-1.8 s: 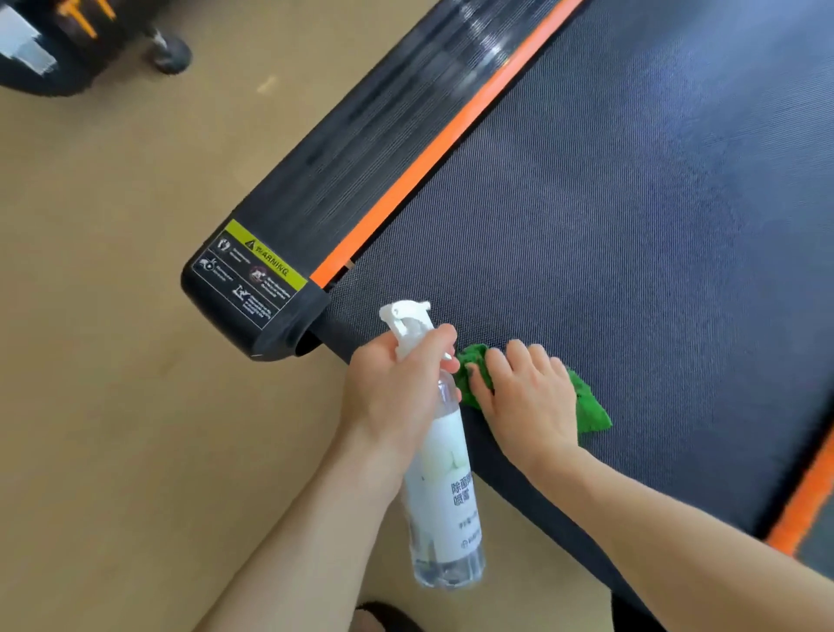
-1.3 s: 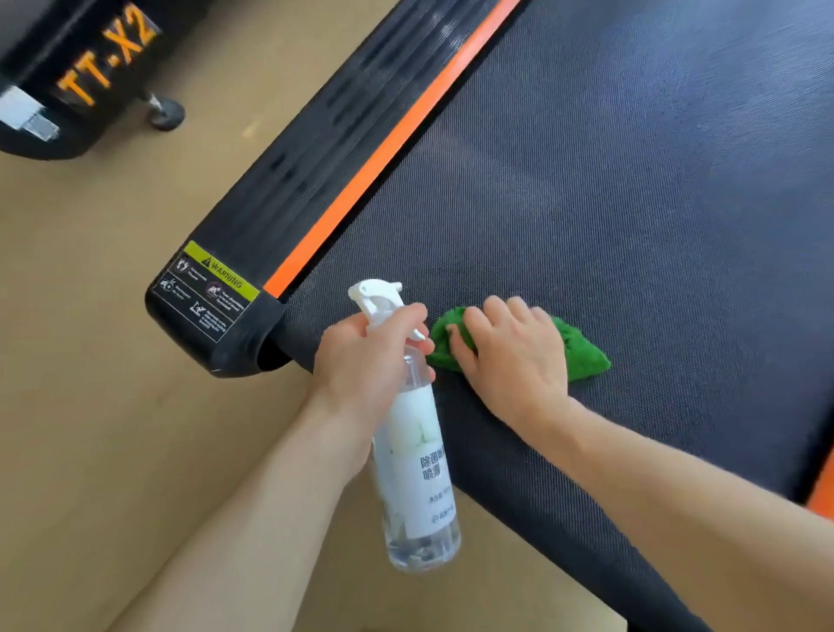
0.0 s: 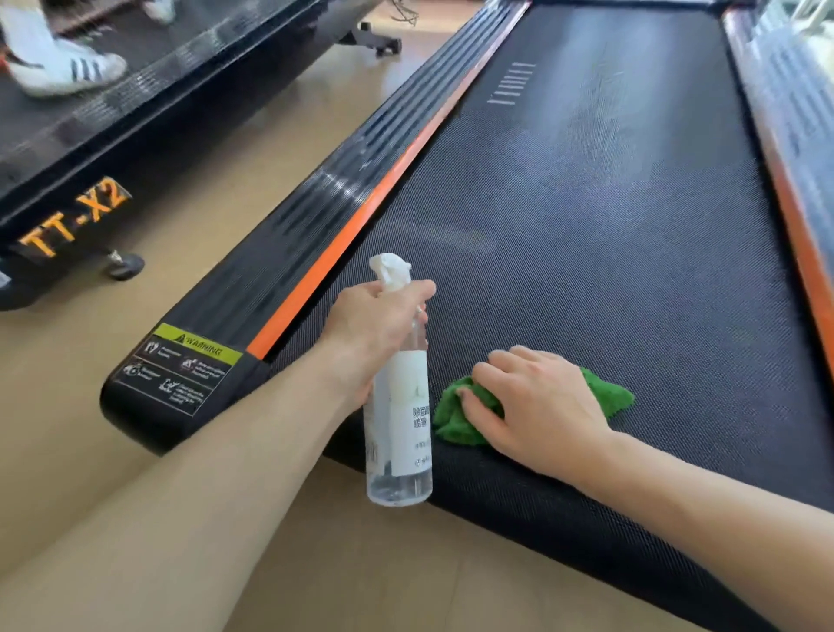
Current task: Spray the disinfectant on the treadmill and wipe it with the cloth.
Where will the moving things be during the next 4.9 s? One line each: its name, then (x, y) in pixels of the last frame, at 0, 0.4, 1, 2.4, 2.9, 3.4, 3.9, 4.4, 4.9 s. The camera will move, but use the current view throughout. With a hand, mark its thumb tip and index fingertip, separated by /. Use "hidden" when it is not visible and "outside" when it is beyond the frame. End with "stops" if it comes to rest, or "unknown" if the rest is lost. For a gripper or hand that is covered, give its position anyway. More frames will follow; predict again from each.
clear spray bottle with white nozzle: (397, 384) (360, 482) (261, 509) (218, 628) (227, 622) (232, 629) (247, 612) (207, 618) (291, 627)
green cleaning cloth: (528, 405) (529, 406) (428, 396) (375, 449) (417, 469) (371, 443) (476, 482) (326, 414) (521, 506)
left hand: (430, 284)/(425, 312) (410, 366)/(398, 390) (287, 392)/(280, 418) (236, 517)/(249, 531) (250, 517)/(257, 538) (267, 514)/(262, 543) (274, 511)/(265, 534) (229, 505)/(224, 533) (314, 519)/(308, 542)
right hand: (464, 385)/(494, 396) (466, 384)/(495, 396) (363, 382)/(397, 389) (325, 477)/(337, 455) (376, 502)/(393, 483) (323, 488)/(332, 461) (423, 485)/(455, 463) (265, 456)/(278, 442) (484, 542)/(488, 533)

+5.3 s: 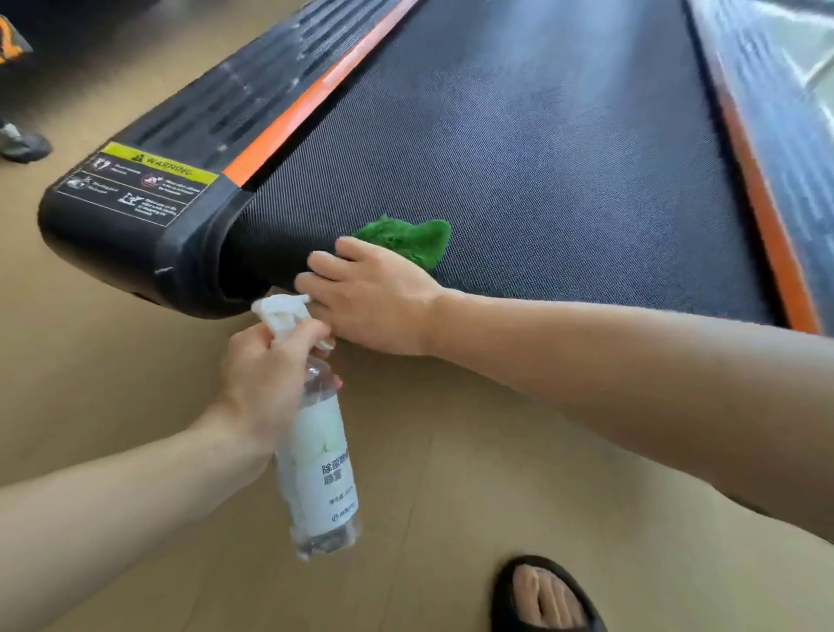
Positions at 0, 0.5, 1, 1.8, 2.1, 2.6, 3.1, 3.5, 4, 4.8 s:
clear spray bottle with white nozzle: (310, 427) (396, 424) (431, 437) (291, 391) (294, 367) (291, 290) (239, 251) (188, 240) (209, 252) (251, 103)
green cleaning cloth: (391, 257) (657, 346) (750, 380) (485, 264) (492, 270) (419, 169) (421, 150) (352, 186) (383, 141) (384, 142)
left hand: (328, 328)/(328, 344) (429, 324)/(421, 345) (452, 335)/(456, 364) (291, 290)/(294, 311) (295, 270)/(300, 287) (297, 178)/(302, 201) (261, 138)/(264, 175) (219, 118)/(231, 155) (239, 140)/(246, 170) outside/(282, 8)
right hand: (342, 300)/(353, 307) (577, 371)/(582, 381) (668, 408)/(664, 408) (449, 186)/(492, 175) (439, 243)/(465, 235) (372, 145)/(389, 139) (386, 132)/(385, 104) (323, 209)/(312, 167) (336, 144)/(336, 118) (350, 114)/(374, 125)

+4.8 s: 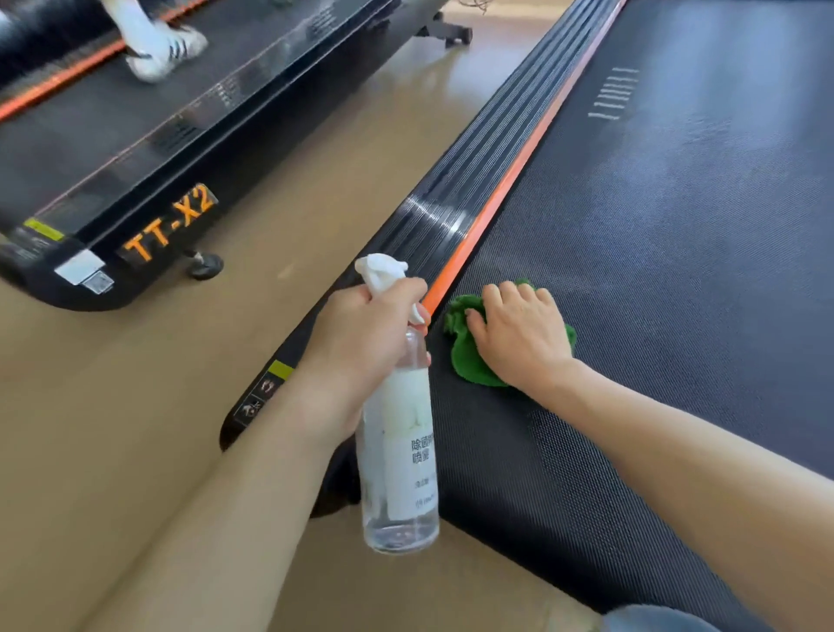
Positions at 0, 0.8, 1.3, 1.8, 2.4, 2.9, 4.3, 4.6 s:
clear spray bottle with white nozzle: (396, 410) (396, 387) (398, 385) (393, 383) (402, 387) stops
green cleaning cloth: (506, 335) (489, 376) (490, 378) (487, 379) (509, 269) (514, 255) (501, 298) (496, 309)
left hand: (423, 288)/(429, 321) (439, 295)/(439, 320) (442, 294)/(435, 321) (424, 285)/(417, 318) stops
right hand: (473, 310)/(495, 314) (441, 368)/(463, 379) (444, 364)/(466, 375) (445, 364)/(469, 374) (485, 250)/(499, 267) (492, 230)/(502, 247) (477, 286)/(502, 289) (479, 291)/(501, 288)

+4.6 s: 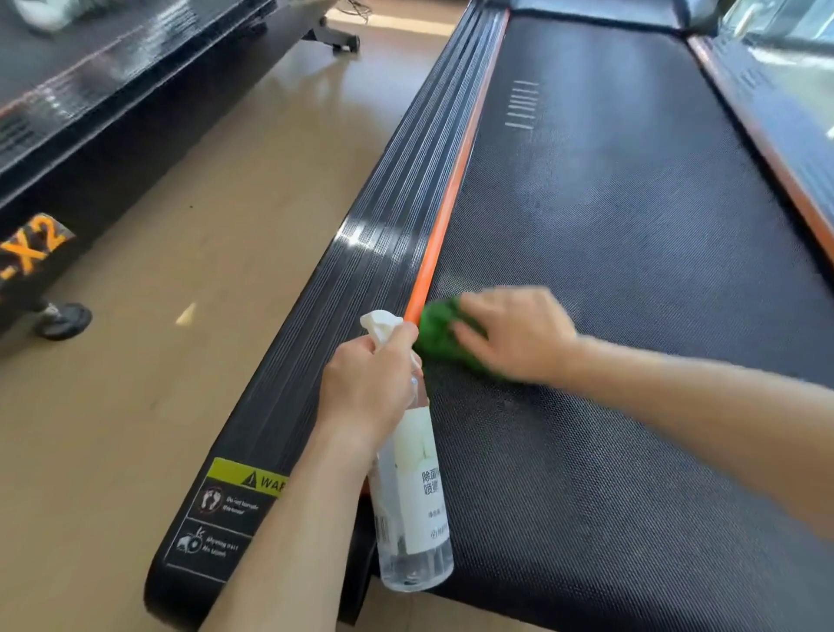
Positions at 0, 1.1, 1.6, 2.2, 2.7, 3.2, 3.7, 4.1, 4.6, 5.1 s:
clear spray bottle with white nozzle: (405, 453) (459, 428) (469, 358) (456, 228) (414, 206) (441, 189) (421, 190) (419, 204) stops
green cleaning cloth: (476, 336) (518, 395) (504, 314) (504, 318) (492, 308) (495, 313) (586, 274) (464, 256) (498, 221) (505, 229)
left hand: (412, 325)/(425, 366) (479, 297)/(490, 338) (477, 249)/(489, 286) (504, 164)/(483, 200) (485, 174)/(460, 192) (523, 171)/(498, 177) (488, 161)/(471, 171) (478, 168)/(462, 177) (472, 165)/(460, 175) (471, 167)/(458, 176)
right hand: (457, 320)/(474, 312) (485, 385)/(504, 386) (481, 310)/(494, 320) (479, 311)/(499, 318) (480, 300)/(498, 312) (481, 307)/(499, 318) (601, 256)/(605, 280) (461, 244)/(469, 262) (503, 206)/(509, 224) (518, 212)/(518, 232)

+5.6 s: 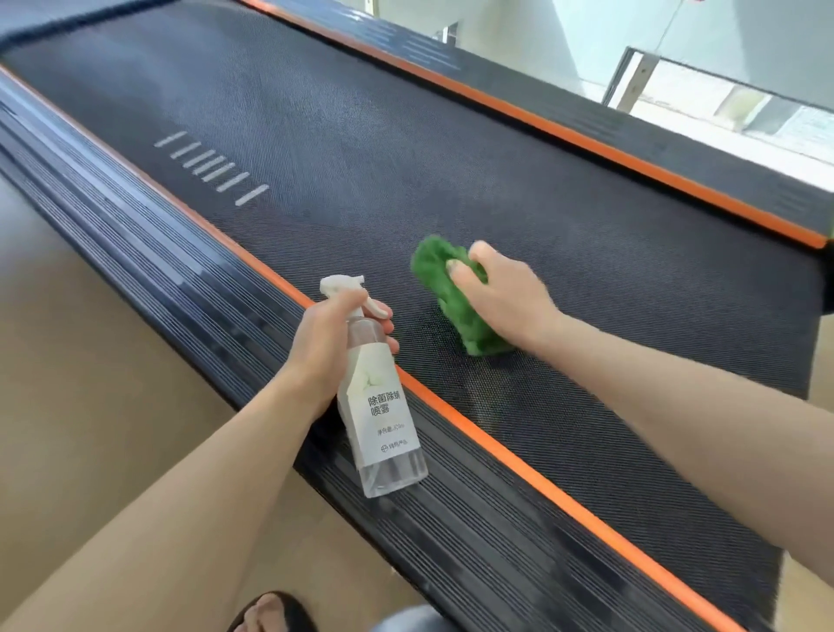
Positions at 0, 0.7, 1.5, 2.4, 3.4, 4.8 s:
clear spray bottle with white nozzle: (373, 390) (374, 388) (416, 385) (325, 397) (291, 330) (244, 332)
green cleaning cloth: (463, 295) (454, 356) (520, 287) (458, 326) (445, 274) (338, 220)
left hand: (368, 298)/(383, 323) (369, 298)/(382, 321) (452, 284)/(438, 312) (349, 274)/(354, 310) (302, 242)/(301, 265) (241, 227)/(254, 260)
right hand: (451, 266)/(477, 283) (446, 341)/(470, 337) (514, 271)/(532, 276) (452, 310)/(474, 323) (439, 262)/(459, 274) (312, 198)/(332, 198)

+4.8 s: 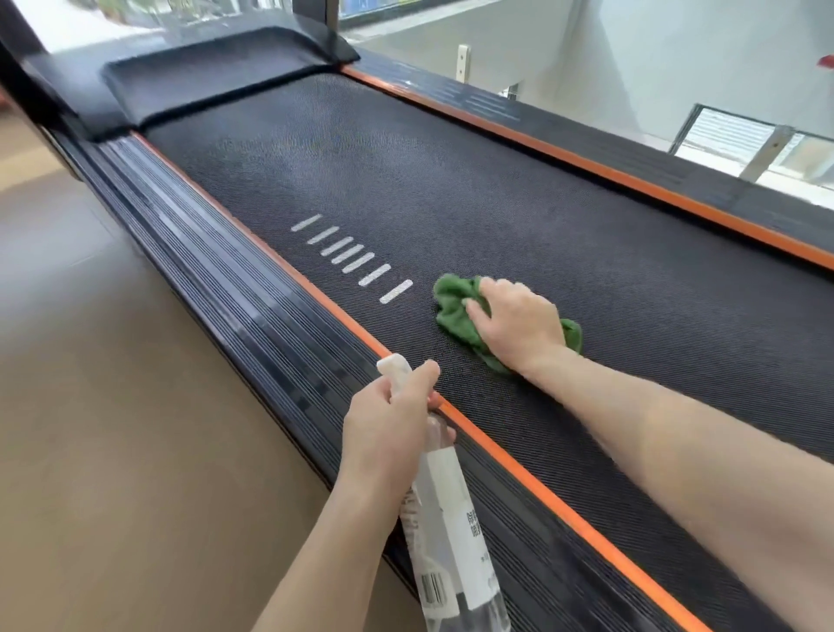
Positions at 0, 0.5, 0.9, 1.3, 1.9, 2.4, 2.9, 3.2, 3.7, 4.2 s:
clear spray bottle with white nozzle: (439, 502) (434, 499) (439, 499) (440, 499) (439, 497) (439, 481) (438, 480) (443, 480) (430, 416) (428, 425)
green cleaning cloth: (495, 326) (533, 429) (457, 358) (452, 346) (508, 379) (533, 420) (542, 405) (540, 366) (542, 432) (507, 311)
left hand: (433, 361)/(442, 398) (419, 371)/(430, 400) (419, 373)/(428, 397) (418, 376)/(431, 402) (415, 375)/(432, 398) (425, 363)/(442, 388) (416, 367)/(432, 387) (418, 367)/(435, 388) (424, 315)/(438, 345) (426, 325)/(438, 346)
right hand: (469, 301)/(486, 299) (509, 424)/(537, 426) (430, 353)/(448, 355) (421, 335)/(437, 332) (484, 361)/(503, 364) (507, 428)/(534, 436) (527, 393)/(550, 404) (519, 346)/(535, 353) (519, 431)/(550, 445) (493, 289)/(504, 303)

